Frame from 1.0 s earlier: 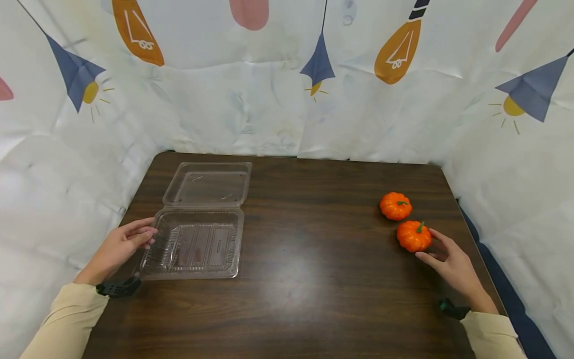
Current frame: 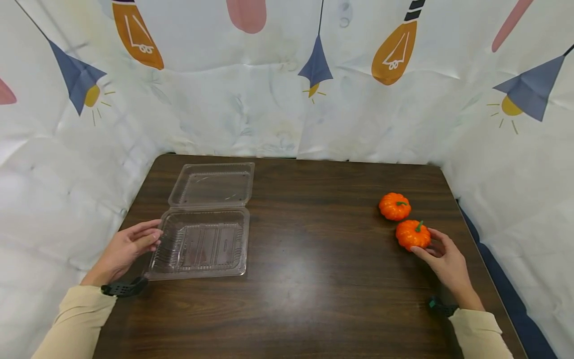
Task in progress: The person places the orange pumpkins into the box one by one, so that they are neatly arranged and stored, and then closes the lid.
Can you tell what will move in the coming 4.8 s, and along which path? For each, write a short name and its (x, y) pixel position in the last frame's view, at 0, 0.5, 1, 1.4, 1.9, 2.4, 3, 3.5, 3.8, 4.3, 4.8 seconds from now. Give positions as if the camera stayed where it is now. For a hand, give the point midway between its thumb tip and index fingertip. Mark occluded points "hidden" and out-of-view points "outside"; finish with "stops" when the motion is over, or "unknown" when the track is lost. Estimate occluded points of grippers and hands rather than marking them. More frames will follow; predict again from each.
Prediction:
clear plastic clamshell box: (205, 220) (213, 220) (226, 219) (237, 219) (254, 220) (270, 220) (288, 221) (298, 221) (305, 222) stops
small orange pumpkin: (413, 235) (414, 235) (419, 231) (417, 226) (399, 215) (368, 211) (337, 216) (313, 224) (303, 230) (296, 237) (293, 241)
left hand: (147, 230) (154, 230) (169, 228) (183, 227) (200, 226) (216, 226) (236, 227) (248, 227) (254, 228) stops
right hand: (417, 239) (418, 239) (423, 234) (419, 230) (401, 222) (371, 215) (337, 221) (312, 228) (301, 233) (293, 239) (289, 242)

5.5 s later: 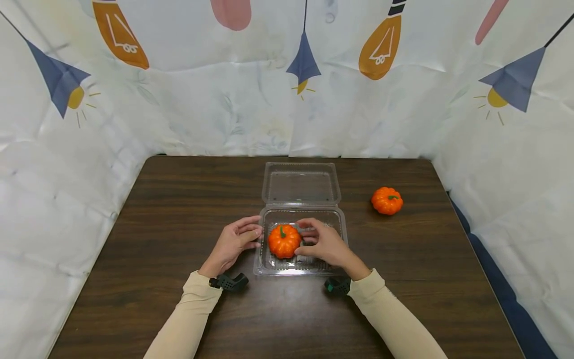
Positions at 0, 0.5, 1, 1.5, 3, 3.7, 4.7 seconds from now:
right hand: (287, 239) (313, 222) (346, 208) (376, 199) (393, 203) (387, 203) (386, 203)

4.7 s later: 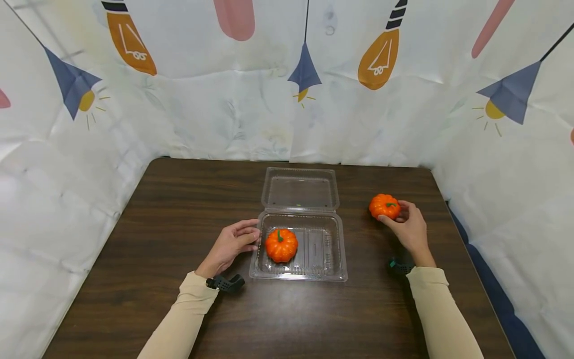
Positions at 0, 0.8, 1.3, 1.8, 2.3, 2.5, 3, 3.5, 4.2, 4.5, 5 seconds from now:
small orange pumpkin: (385, 207) (377, 201) (359, 206) (344, 212) (330, 220) (326, 225) (318, 231) (314, 236) (313, 240) stops
right hand: (384, 209) (376, 204) (359, 209) (344, 216) (330, 225) (325, 228) (316, 233) (310, 239) (308, 242) stops

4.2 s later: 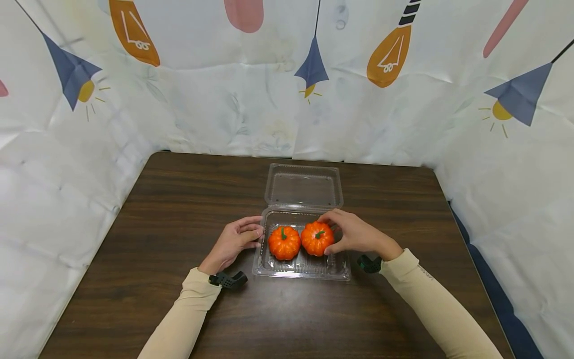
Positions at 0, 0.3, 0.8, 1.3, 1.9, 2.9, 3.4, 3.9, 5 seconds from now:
right hand: (312, 240) (312, 241) (311, 242) (312, 242) (317, 238) (334, 200) (346, 189) (345, 187) (336, 185)

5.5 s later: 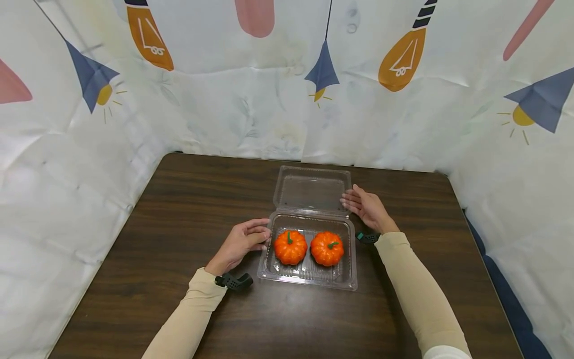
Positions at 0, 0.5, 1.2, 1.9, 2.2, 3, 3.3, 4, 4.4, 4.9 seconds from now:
clear plastic clamshell box: (309, 227) (310, 226) (311, 222) (313, 220) (313, 220) (315, 227) (315, 231) (314, 240) stops
right hand: (343, 188) (342, 185) (344, 178) (348, 172) (352, 171) (355, 180) (354, 192) (347, 207) (346, 219) (343, 238)

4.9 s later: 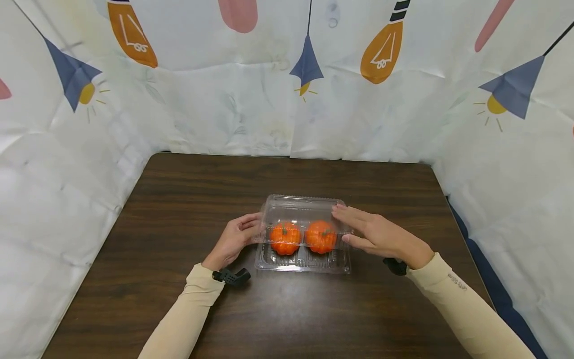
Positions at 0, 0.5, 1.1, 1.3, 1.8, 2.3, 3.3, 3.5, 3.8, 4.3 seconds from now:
left hand: (253, 222) (253, 223) (246, 240) (247, 252) (252, 266) stops
right hand: (331, 228) (328, 241) (328, 249) (328, 249) (327, 251) (333, 245) (343, 263) (340, 267) stops

